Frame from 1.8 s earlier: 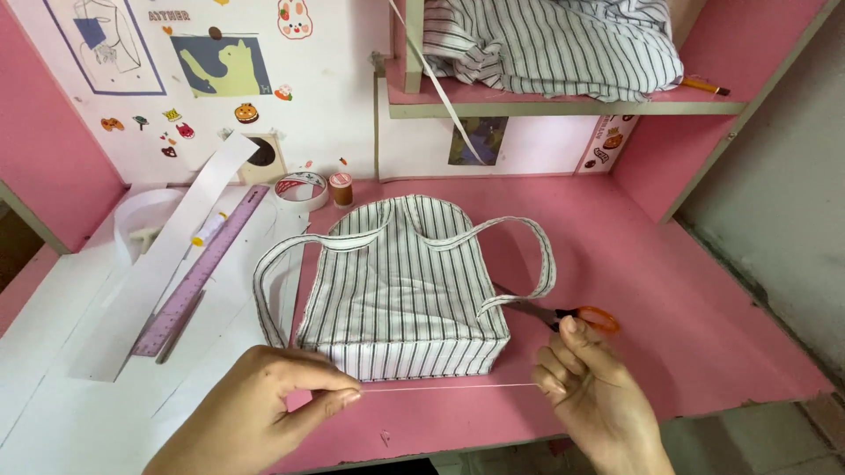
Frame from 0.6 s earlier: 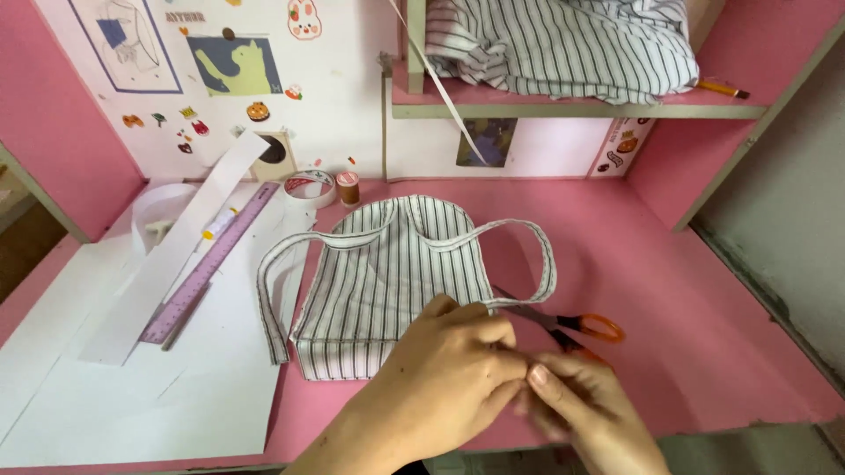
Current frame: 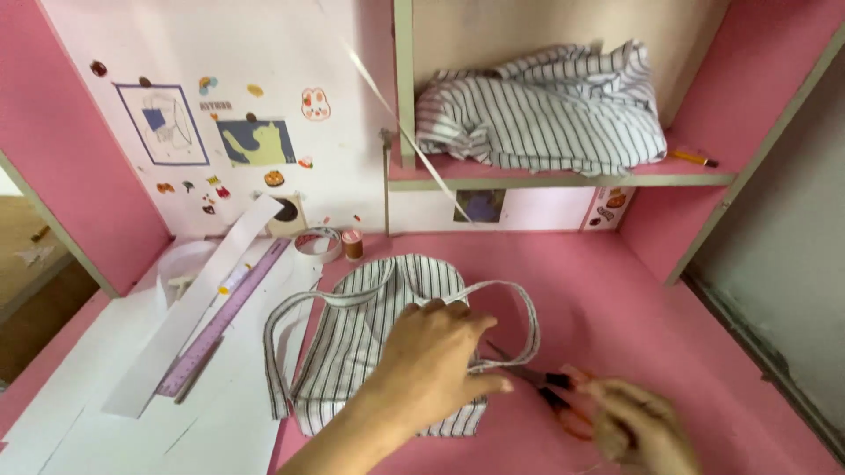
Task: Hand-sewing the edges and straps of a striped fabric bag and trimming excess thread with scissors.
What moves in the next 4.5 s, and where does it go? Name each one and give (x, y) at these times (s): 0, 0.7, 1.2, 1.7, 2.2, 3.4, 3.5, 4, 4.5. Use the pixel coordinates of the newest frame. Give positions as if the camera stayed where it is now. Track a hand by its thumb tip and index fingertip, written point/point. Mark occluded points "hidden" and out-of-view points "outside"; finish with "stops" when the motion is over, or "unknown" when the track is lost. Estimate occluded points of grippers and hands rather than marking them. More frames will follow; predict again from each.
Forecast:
striped fabric bag with straps: (370, 336) (408, 314) (383, 302) (392, 323) (393, 333) (405, 342) (404, 342) (400, 340) (401, 336)
sewing needle with white thread: (576, 380) hidden hidden hidden (458, 256) (524, 374) (501, 382) (522, 393) (518, 390)
left hand: (513, 394)/(494, 320) (442, 11)/(456, 10) (399, 110)/(409, 118) (372, 239)/(378, 238) (402, 279)/(397, 282) (481, 410)/(483, 403) (474, 426)/(482, 398) (456, 403)/(475, 396) (459, 398)/(476, 391)
right hand: (598, 391)/(577, 381) (567, 325)/(557, 322) (410, 225)/(431, 240) (419, 250)/(433, 257) (454, 239)/(447, 246) (536, 388)/(522, 374) (514, 391)/(505, 380) (536, 399)/(534, 413) (525, 387)/(535, 396)

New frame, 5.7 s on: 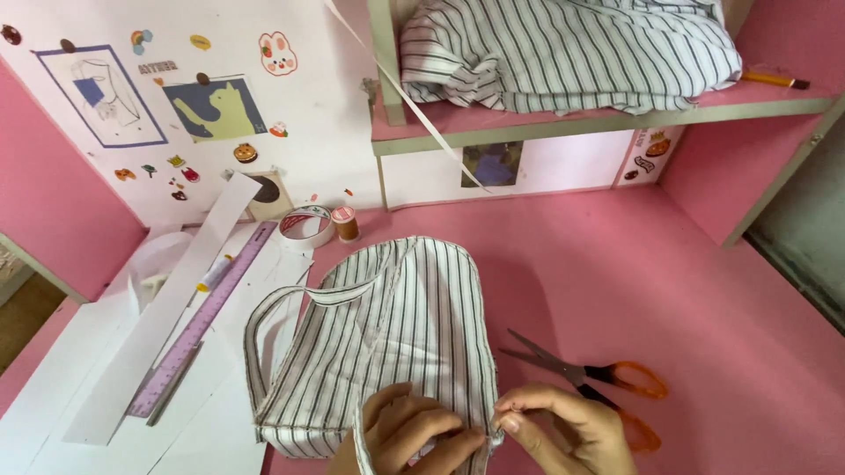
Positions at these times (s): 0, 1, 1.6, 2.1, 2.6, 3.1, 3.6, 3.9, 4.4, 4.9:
striped fabric bag with straps: (389, 343) (390, 338) (396, 339) (403, 340) (408, 339) (414, 340) (413, 341) (409, 345) (401, 345) (396, 346)
sewing needle with white thread: (499, 420) (485, 417) (491, 416) (487, 412) (489, 403) (492, 402) (500, 410) (506, 416) (529, 413) (523, 430)
left hand: (480, 440)/(477, 436) (451, 451)/(475, 443) (463, 437)/(476, 437) (459, 415)/(481, 417) (466, 423)/(481, 413) (471, 420)/(482, 414) (490, 457)/(486, 411) (492, 430)/(490, 436) (466, 410)/(458, 398) (457, 423)/(464, 422)
right hand: (501, 418)/(497, 408) (491, 418)/(484, 411) (495, 412)/(487, 411) (490, 409)/(484, 400) (490, 401)/(481, 392) (494, 401)/(486, 394) (505, 413)/(497, 400) (510, 418)/(506, 405) (551, 410)/(547, 396) (540, 430)/(532, 415)

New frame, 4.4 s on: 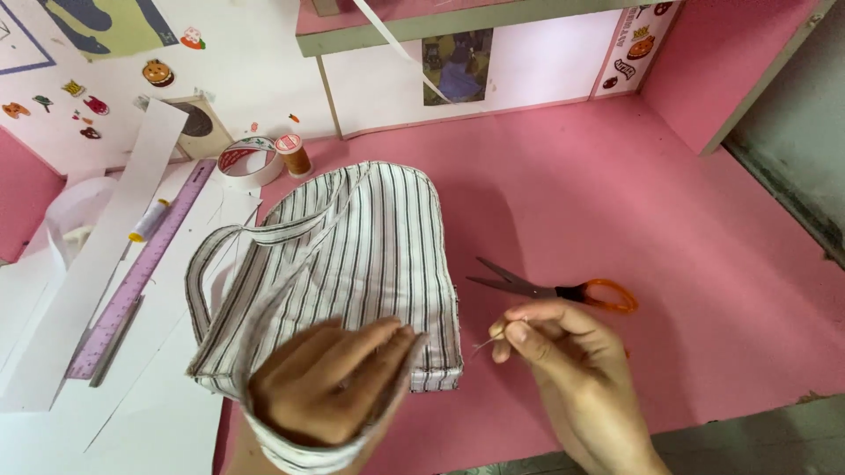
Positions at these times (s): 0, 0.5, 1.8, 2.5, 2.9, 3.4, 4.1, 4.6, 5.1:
striped fabric bag with straps: (339, 277) (334, 279) (320, 293) (327, 290) (331, 290) stops
sewing needle with white thread: (492, 339) (487, 357) (504, 355) (448, 371) stops
left hand: (420, 342)/(409, 331) (410, 357)/(418, 356) (421, 403)/(423, 392) (417, 389)/(429, 400) (418, 395)/(433, 399) (423, 388)/(432, 396) (418, 394)/(435, 391) (434, 386)/(432, 395) (437, 380)/(437, 398)
right hand: (516, 334)/(511, 320) (505, 355)/(497, 341) (527, 349)/(520, 341) (454, 363)/(447, 366) (454, 362)/(444, 361) (454, 358)/(444, 359) (456, 365)/(444, 361) stops

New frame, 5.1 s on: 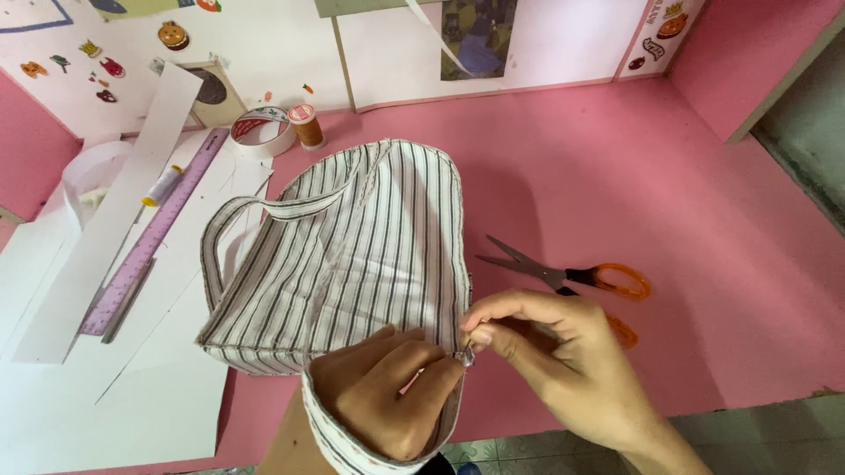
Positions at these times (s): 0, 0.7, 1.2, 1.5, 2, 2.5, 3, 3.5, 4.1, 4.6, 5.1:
striped fabric bag with straps: (354, 255) (361, 252) (358, 253) (350, 255) (348, 254) (342, 254) (338, 253) (338, 256) (324, 255) (313, 271) (299, 283)
sewing needle with white thread: (467, 342) (470, 338) (464, 332) (467, 320) (463, 317) (463, 308) (448, 322) (455, 305) (500, 285) (531, 410) outside
left hand: (454, 347)/(452, 365) (450, 340)/(460, 338) (445, 338)/(419, 325) (429, 362)/(421, 353) (441, 358)/(454, 320) (415, 333)/(389, 326) (404, 336)/(367, 332) (408, 345)/(385, 318) (383, 347)/(423, 338) (376, 358)/(410, 356) (385, 354)/(411, 339)
right hand: (477, 332)/(463, 330) (471, 329)/(462, 330) (462, 328)/(453, 318) (465, 324)/(458, 308) (464, 318)/(457, 306) (468, 312)/(464, 294) (451, 331)/(465, 297) (458, 308)/(463, 288) (493, 302)/(492, 297) outside outside

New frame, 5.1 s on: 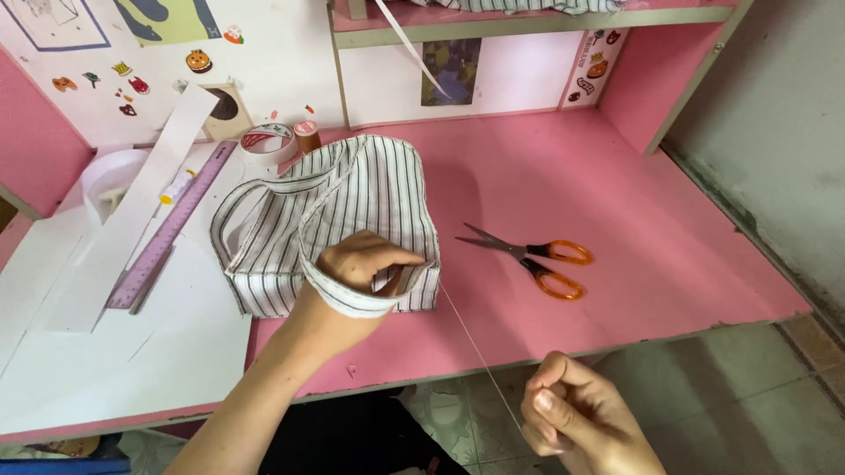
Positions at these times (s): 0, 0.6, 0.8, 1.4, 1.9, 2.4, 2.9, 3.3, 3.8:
striped fabric bag with straps: (341, 222) (345, 225) (347, 223) (346, 219) (353, 210) (358, 205) stops
sewing needle with white thread: (535, 392) (541, 362) (551, 372) (537, 383) (509, 295) (461, 252) (431, 240) (425, 243) (425, 250)
left hand: (401, 275)/(420, 262) (396, 286)/(417, 279) (405, 280)/(422, 272) (411, 269)/(421, 259) (408, 270)/(429, 262) (406, 259)/(424, 254) (401, 247)/(419, 249) (409, 249)/(420, 250) (412, 247)/(423, 252)
right hand: (540, 395)/(541, 402) (545, 368)/(543, 370) (557, 381)/(554, 379) (539, 397)/(533, 376) (517, 303)/(510, 299) (468, 258)/(460, 253) (450, 238)/(430, 236) (441, 238)/(424, 238) (447, 245)/(423, 259)

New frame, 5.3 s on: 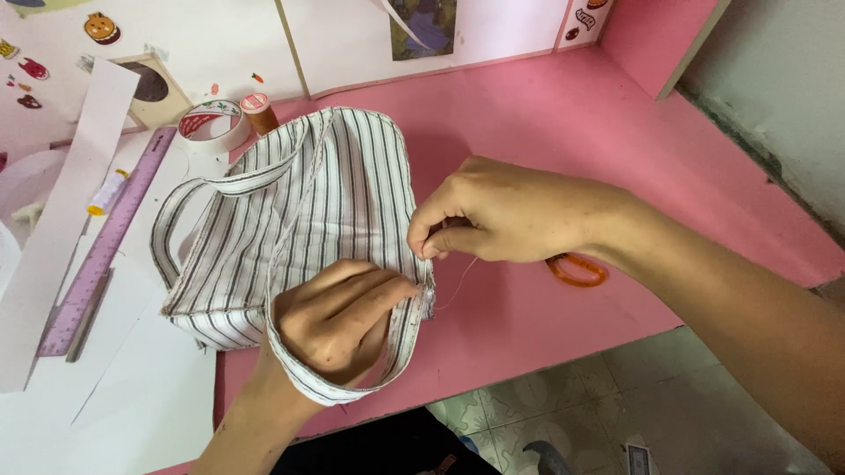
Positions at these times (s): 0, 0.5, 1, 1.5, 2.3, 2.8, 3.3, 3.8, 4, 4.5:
sewing needle with white thread: (422, 261) (419, 269) (422, 281) (421, 285) (433, 263) (434, 265) (426, 261) (425, 266) stops
right hand: (427, 252)/(426, 271) (425, 259)/(423, 282) (422, 274)/(424, 296) (419, 285)/(424, 297) (429, 257)/(436, 269) (433, 255)/(440, 278) (432, 243)/(439, 269) (434, 252)/(441, 277) (428, 255)/(437, 280) (414, 263)/(417, 274)

